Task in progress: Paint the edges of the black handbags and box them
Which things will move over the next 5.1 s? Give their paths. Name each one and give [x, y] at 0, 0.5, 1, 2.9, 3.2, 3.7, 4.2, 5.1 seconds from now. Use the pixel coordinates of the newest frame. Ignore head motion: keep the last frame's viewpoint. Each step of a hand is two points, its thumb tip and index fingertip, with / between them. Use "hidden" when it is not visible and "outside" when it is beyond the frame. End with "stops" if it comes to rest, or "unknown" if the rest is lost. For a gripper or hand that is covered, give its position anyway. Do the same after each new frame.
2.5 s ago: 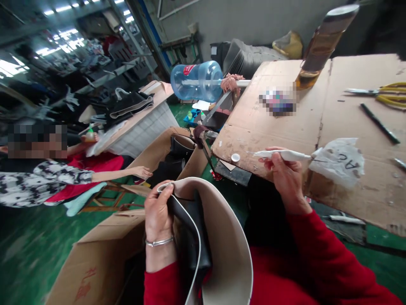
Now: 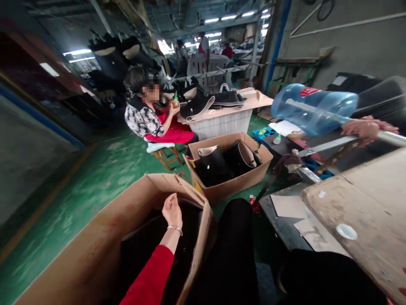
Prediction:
black handbag with beige lining: hidden [154, 251] [159, 247] outside outside outside outside outside
white edge-painting tool: [267, 222] [206, 198] [199, 196] outside [314, 293] [338, 294] outside [343, 287]
left hand: [176, 195]/[177, 194] [188, 249]/[187, 252] [156, 230]/[151, 227] outside outside [246, 255]/[207, 266] [251, 212]/[258, 213] [317, 278]/[307, 262]

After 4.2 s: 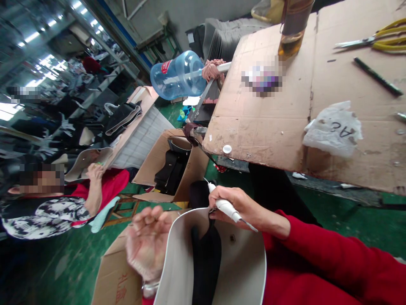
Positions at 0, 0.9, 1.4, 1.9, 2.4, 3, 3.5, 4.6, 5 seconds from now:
black handbag with beige lining: [209, 257] [219, 239] [221, 229] [225, 211] [232, 200] [230, 192] [233, 196] [237, 202] [232, 201]
white edge-painting tool: [227, 208] [225, 196] [230, 186] [263, 148] [254, 145] [255, 142] [257, 145] [254, 146] [260, 141]
left hand: [140, 224]/[151, 215] [219, 204]/[218, 197] [215, 198]/[215, 199] [219, 186]/[220, 185] [224, 172]/[222, 174] [227, 167]/[225, 168] [232, 171]/[230, 173] [232, 175]/[234, 176] [225, 172]/[224, 172]
right hand: [209, 219]/[214, 212] [210, 198]/[215, 193] [210, 189]/[217, 187] [245, 147]/[243, 146] [237, 147]/[237, 148] [238, 145]/[238, 146] [244, 152]/[243, 156] [241, 152]/[243, 162] [244, 144]/[243, 148]

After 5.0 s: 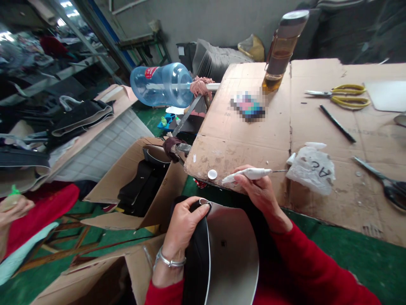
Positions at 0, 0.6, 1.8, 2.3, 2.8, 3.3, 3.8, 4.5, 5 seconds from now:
black handbag with beige lining: [221, 254] [218, 256] [223, 257] [227, 258] [222, 268] outside [133, 292] [132, 296] [139, 295]
white edge-painting tool: [251, 174] [240, 179] [246, 182] [244, 182] [257, 175] [267, 185] [216, 235] [182, 235] [196, 243]
left hand: [211, 206]/[209, 204] [207, 207]/[206, 208] [212, 202]/[209, 202] [216, 204]/[212, 204] [206, 208]/[202, 208] [77, 262]/[75, 256] outside outside outside
right hand: [235, 176]/[232, 179] [224, 182]/[224, 179] [231, 192]/[229, 194] [230, 193]/[229, 195] [242, 178]/[236, 176] [248, 179]/[248, 173] [201, 237]/[195, 232] [183, 237]/[172, 239] [192, 252]/[178, 251]

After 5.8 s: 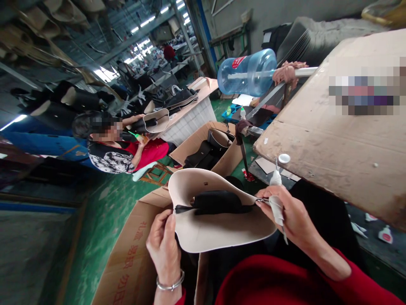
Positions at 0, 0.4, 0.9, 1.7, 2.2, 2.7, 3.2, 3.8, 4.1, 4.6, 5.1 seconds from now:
black handbag with beige lining: [219, 213] [225, 217] [231, 233] [223, 226] [244, 231] [252, 233] [261, 236] [263, 235] [267, 228] [280, 219] [280, 214]
white edge-painting tool: [277, 200] [281, 200] [275, 164] [263, 178] [264, 176] [271, 178] [270, 179] [283, 181] [347, 172] [336, 160] [329, 161]
left hand: [169, 218]/[170, 213] [173, 193]/[185, 189] unknown
right hand: [260, 203]/[262, 200] [265, 202]/[265, 201] [259, 170]/[264, 163] [248, 183]/[254, 180] [248, 182]/[256, 177] [254, 181]/[262, 178] [254, 181]/[260, 178] [269, 179]/[267, 172] [314, 162]/[315, 152] [311, 155]/[307, 158] [305, 156]/[301, 157]

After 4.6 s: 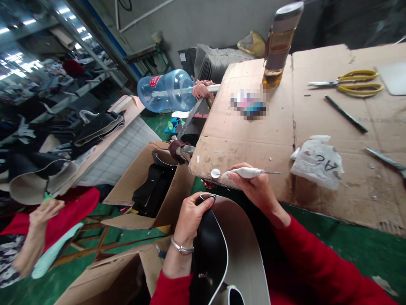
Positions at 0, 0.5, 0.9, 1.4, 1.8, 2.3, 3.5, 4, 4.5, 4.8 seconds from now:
black handbag with beige lining: [227, 252] [228, 249] [229, 248] [230, 251] [231, 253] [232, 255] [233, 254] [236, 256] stops
left hand: [216, 199]/[214, 197] [217, 195]/[216, 194] [218, 196]/[217, 196] [221, 201]/[220, 200] [223, 202]/[223, 203] [218, 203]/[218, 204] [214, 200]/[210, 194] [215, 200]/[209, 193] [219, 201]/[213, 194] [218, 201]/[211, 197]
right hand: [230, 174]/[230, 176] [227, 176]/[226, 175] [233, 175]/[232, 178] [231, 181]/[234, 191] [231, 182]/[236, 193] [236, 174]/[235, 180] [229, 176]/[228, 174] [229, 188]/[229, 193] stops

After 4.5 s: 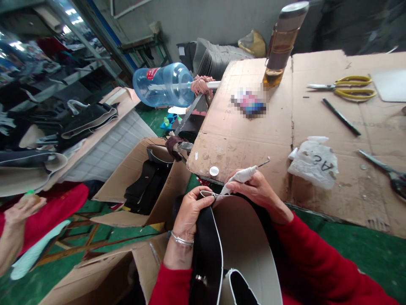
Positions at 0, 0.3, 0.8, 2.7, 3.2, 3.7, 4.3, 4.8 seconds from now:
black handbag with beige lining: [232, 252] [234, 254] [228, 256] hidden [153, 186] stops
white edge-painting tool: [242, 175] [246, 175] [260, 170] hidden hidden [133, 236] [127, 247] [129, 244]
left hand: [217, 199]/[211, 192] [216, 199]/[209, 194] [205, 209]/[197, 198] unknown
right hand: [227, 186]/[229, 191] [229, 185]/[231, 191] [244, 170]/[239, 170] unknown

